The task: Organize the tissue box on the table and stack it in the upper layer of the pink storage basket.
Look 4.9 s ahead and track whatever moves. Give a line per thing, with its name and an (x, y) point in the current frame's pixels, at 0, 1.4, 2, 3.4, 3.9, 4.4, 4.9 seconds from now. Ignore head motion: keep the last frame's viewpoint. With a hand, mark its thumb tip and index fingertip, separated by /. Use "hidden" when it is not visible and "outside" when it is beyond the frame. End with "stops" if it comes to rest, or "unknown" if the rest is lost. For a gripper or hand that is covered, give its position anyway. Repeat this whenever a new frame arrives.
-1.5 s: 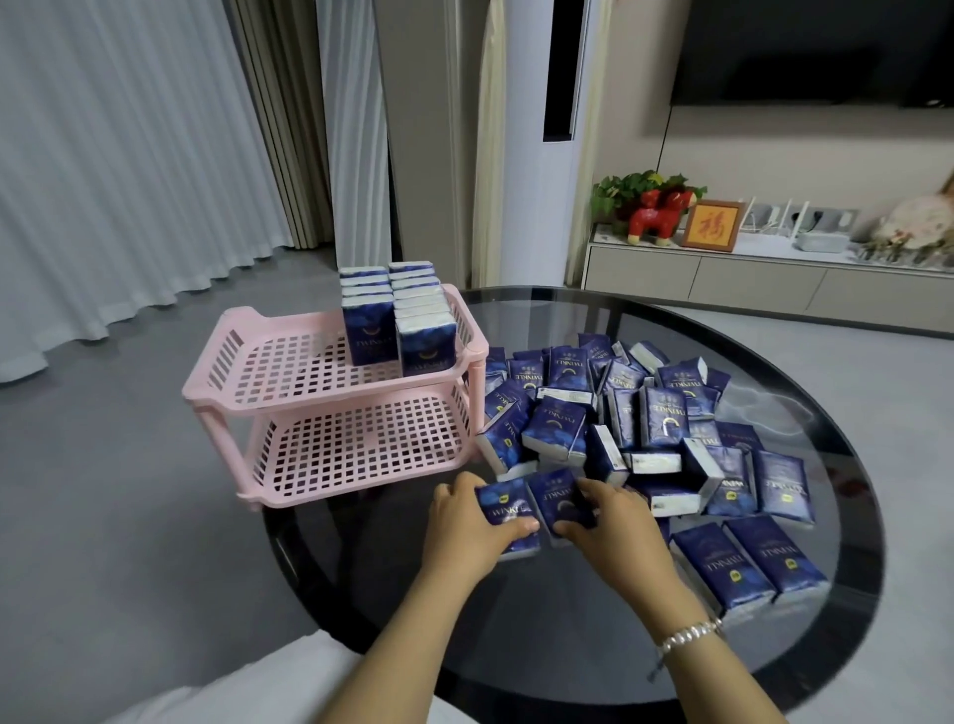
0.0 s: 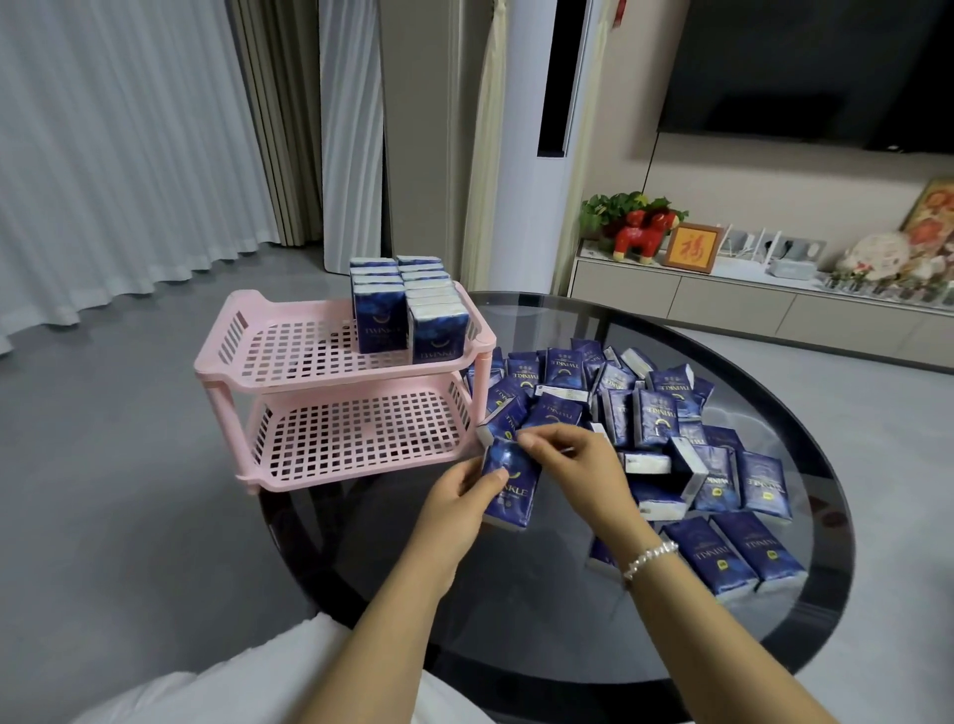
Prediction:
blue tissue pack: (499, 490) (488, 480) hidden (387, 298) (374, 278) (377, 290) hidden
blue tissue pack: (510, 481) (488, 469) (506, 468) (392, 315) (378, 290) (381, 298) (384, 302)
blue tissue pack: (555, 415) (531, 458) (509, 484) (400, 366) (383, 331) stops
left hand: (504, 472)/(506, 455) (491, 466)/(488, 439) (520, 492)/(503, 445) (399, 364)/(391, 295) (372, 326)/(363, 255) (388, 337)/(370, 268) (390, 344)/(377, 280)
right hand: (520, 436)/(516, 432) (541, 456)/(531, 446) (517, 478)/(517, 443) (412, 349)/(406, 294) (388, 310)/(393, 269) (386, 311)/(397, 271) (390, 306)/(367, 284)

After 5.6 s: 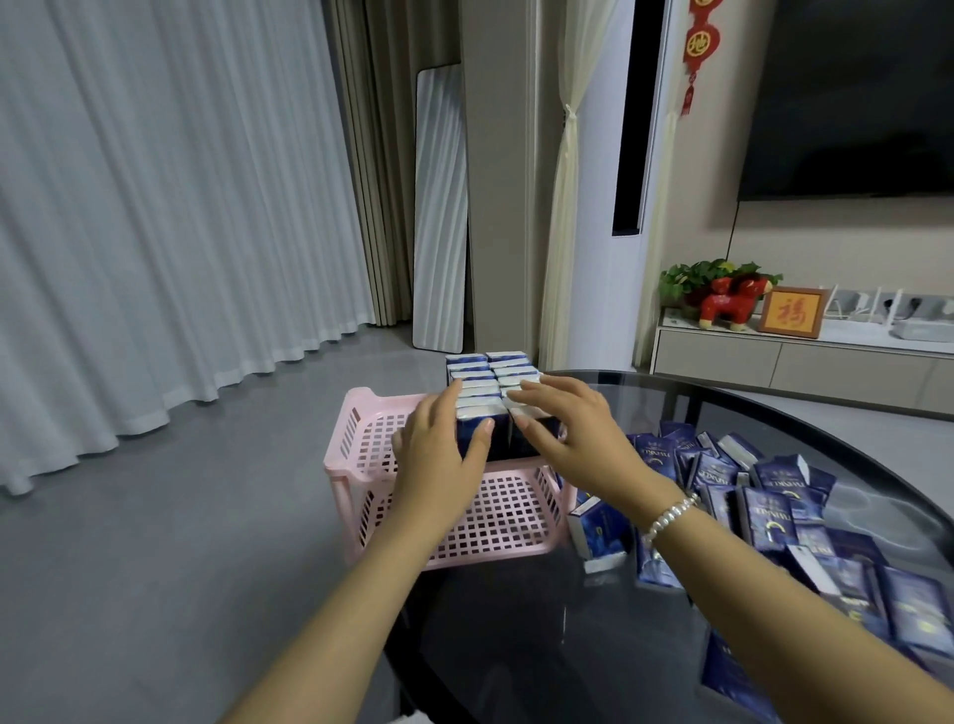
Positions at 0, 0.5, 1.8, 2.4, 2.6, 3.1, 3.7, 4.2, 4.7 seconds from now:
blue tissue pack: (736, 675) (736, 675) (652, 635) (643, 622) (658, 627) (685, 653) (637, 625) (624, 621) (657, 626)
blue tissue pack: outside outside (767, 720) (750, 694) (781, 656) (707, 646) (641, 612) (627, 611) (663, 618)
blue tissue pack: (771, 641) (771, 641) (771, 641) (771, 641) (763, 642) (743, 642) (722, 643) (710, 696) (741, 629)
left hand: (485, 418)/(458, 374) (658, 562)/(651, 553) (671, 635)/(627, 590) (644, 621)/(625, 570) (643, 628)/(638, 577) (699, 635)/(683, 608) (629, 596)/(632, 598) (613, 599)/(616, 586) (654, 602)/(616, 550)
right hand: (517, 411)/(506, 382) (722, 563)/(697, 540) (745, 720)/(763, 664) (755, 668)/(781, 615) (790, 602)/(790, 583) (706, 574)/(694, 573) (711, 630)/(721, 600) (686, 704)/(705, 625) (742, 604)/(736, 560)

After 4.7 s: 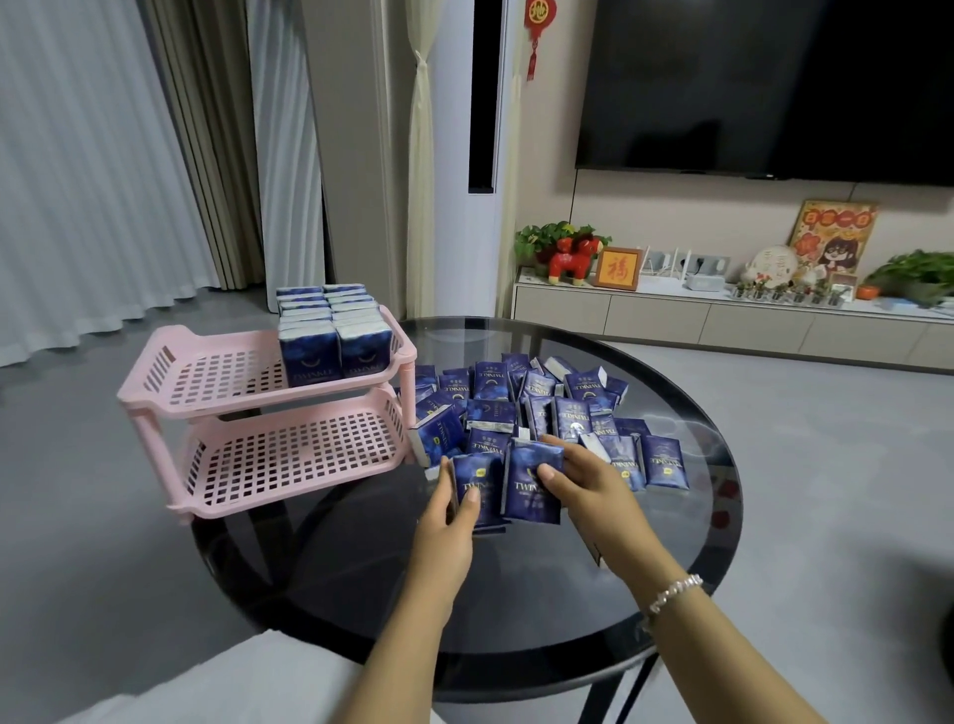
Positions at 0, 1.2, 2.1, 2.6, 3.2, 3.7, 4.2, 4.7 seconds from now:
blue tissue pack: (480, 503) hidden hidden hidden (486, 474) (488, 471) (476, 483) (408, 435)
blue tissue pack: (477, 488) hidden hidden hidden (494, 493) (492, 496) (482, 498) (413, 449)
blue tissue pack: (532, 481) (504, 493) (509, 503) (507, 507) (505, 513) (497, 516) (487, 516) (415, 465)
blue tissue pack: hidden (595, 538) (566, 500) (520, 496) (524, 553) (511, 556) (500, 556) (429, 515)
left hand: (475, 483)/(448, 449) (512, 488)/(479, 462) (509, 491)/(497, 461) (524, 492)/(502, 453) (514, 573)/(458, 456) (512, 579)/(464, 457) (518, 569)/(455, 465) (443, 527)/(415, 433)
right hand: (538, 467)/(536, 436) (580, 539)/(597, 549) (535, 459)/(531, 447) (520, 461)/(524, 424) (519, 554)/(512, 462) (529, 577)/(508, 459) (515, 565)/(490, 478) (444, 514)/(421, 433)

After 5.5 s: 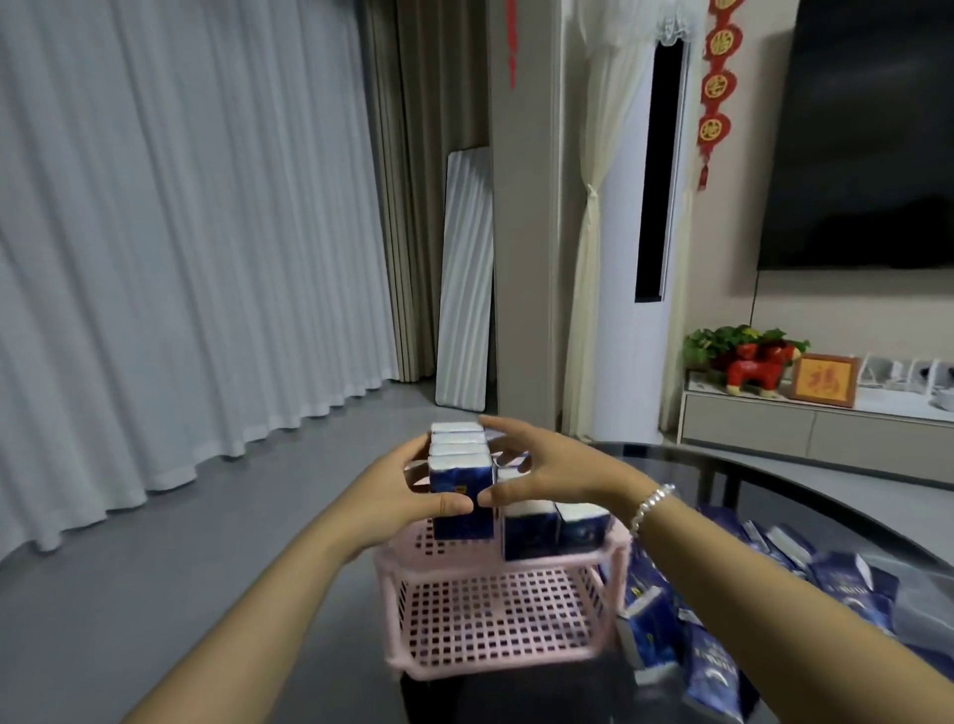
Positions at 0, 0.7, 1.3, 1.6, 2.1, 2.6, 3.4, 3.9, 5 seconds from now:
blue tissue pack: (456, 428) (470, 451) stops
blue tissue pack: (458, 439) (471, 461) (470, 470) stops
blue tissue pack: (459, 451) (474, 474) (470, 499) stops
blue tissue pack: (462, 497) (472, 502) (478, 555) stops
blue tissue pack: (647, 628) (647, 628) (647, 628) (647, 628) (647, 628) (647, 628) (654, 631) (641, 650) (690, 702)
left hand: (473, 507)/(463, 433) (482, 515)/(464, 444) (462, 469)/(459, 440) (466, 473)/(459, 444) (480, 486)/(476, 457) (592, 551)/(594, 524) (653, 644)/(628, 638) (629, 634)/(617, 618) (664, 658)/(675, 651)
right hand: (480, 496)/(474, 415) (475, 486)/(469, 440) (474, 488)/(469, 443) (474, 493)/(467, 449) (496, 487)/(486, 458) (623, 553)/(609, 525) (719, 671)/(701, 625) (699, 686)/(712, 619) (719, 683)/(736, 695)

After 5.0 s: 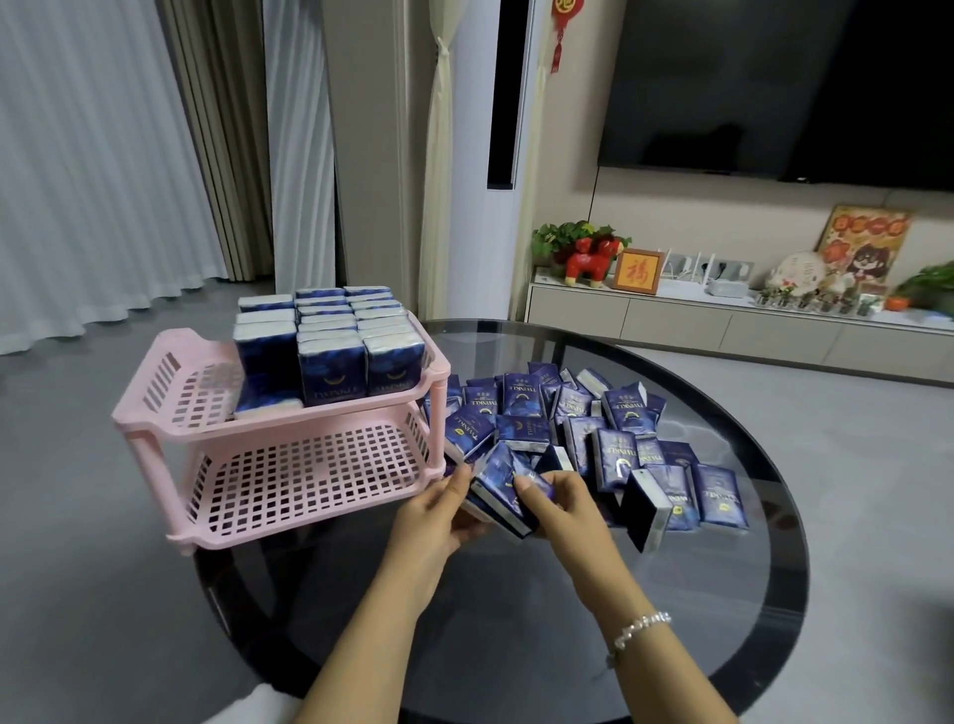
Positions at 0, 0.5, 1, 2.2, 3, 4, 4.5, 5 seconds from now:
blue tissue pack: (268, 399) (268, 399) (268, 399) (268, 399) (268, 399) (271, 406) (260, 354) hidden
blue tissue pack: (492, 503) (509, 509) (508, 513) (492, 508) hidden (314, 313) (295, 273) (253, 290)
blue tissue pack: (510, 484) (519, 504) (518, 508) (507, 501) (447, 488) (318, 316) (302, 276) (256, 299)
blue tissue pack: (645, 509) (645, 509) (654, 505) (508, 501) (448, 498) (328, 362) (311, 326) (259, 347)
left hand: (470, 470)/(483, 465) (508, 496)/(500, 482) (510, 495)/(506, 484) (518, 494)/(495, 482) (449, 481)/(442, 448) (279, 399)/(267, 366) (261, 336)/(255, 335) (222, 295)/(251, 323)
right hand: (515, 480)/(529, 489) (564, 500)/(582, 491) (650, 488)/(661, 448) (525, 508)/(536, 511) (445, 479)/(429, 439) (316, 355)/(297, 316) (300, 315)/(278, 273) (250, 337)/(239, 276)

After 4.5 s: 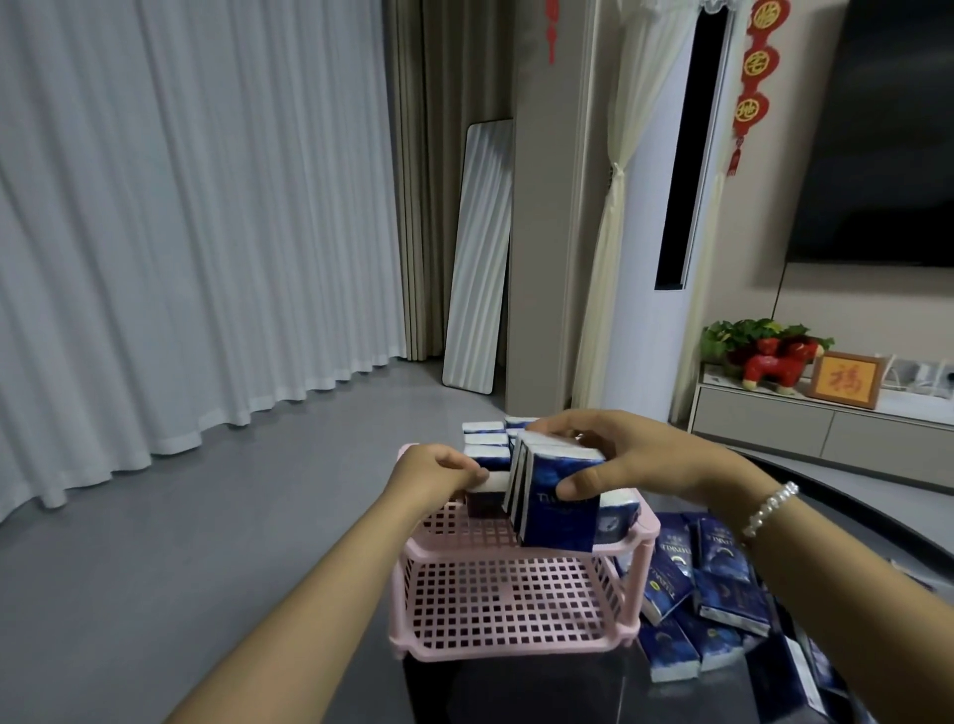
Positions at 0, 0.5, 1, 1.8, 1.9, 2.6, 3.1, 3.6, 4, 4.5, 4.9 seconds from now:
blue tissue pack: (487, 491) hidden hidden hidden hidden (493, 460) stops
blue tissue pack: (543, 440) (495, 440) hidden hidden hidden (494, 471) stops
blue tissue pack: (553, 448) (499, 450) hidden hidden hidden (495, 481) stops
blue tissue pack: (562, 500) (502, 498) (496, 509) stops
blue tissue pack: (669, 651) (669, 651) (669, 651) (669, 651) (669, 651) (669, 651) (669, 651) (669, 651) (662, 671) (641, 698) (673, 686)
blue tissue pack: (732, 603) (732, 603) (732, 603) (732, 603) (732, 603) (732, 603) (732, 603) (715, 596) (709, 634) (722, 670) (727, 675)
left hand: (489, 473)/(484, 471) (462, 432)/(477, 456) (489, 478)/(491, 449) (492, 509)/(493, 456) (495, 501)/(493, 454) (666, 589)/(671, 552) (701, 656)/(689, 633) (722, 669)/(706, 637) (701, 703)/(691, 720) (666, 722)/(616, 694) (683, 688)/(663, 651)
right hand: (555, 489)/(527, 437) (495, 488)/(484, 426) (486, 502)/(475, 463) (499, 498)/(478, 456) (505, 500)/(483, 455) (723, 606)/(703, 566) (782, 691)/(763, 660) (720, 603)/(716, 563) (707, 646)/(708, 594) (719, 672)/(715, 629) (728, 671)/(717, 654)

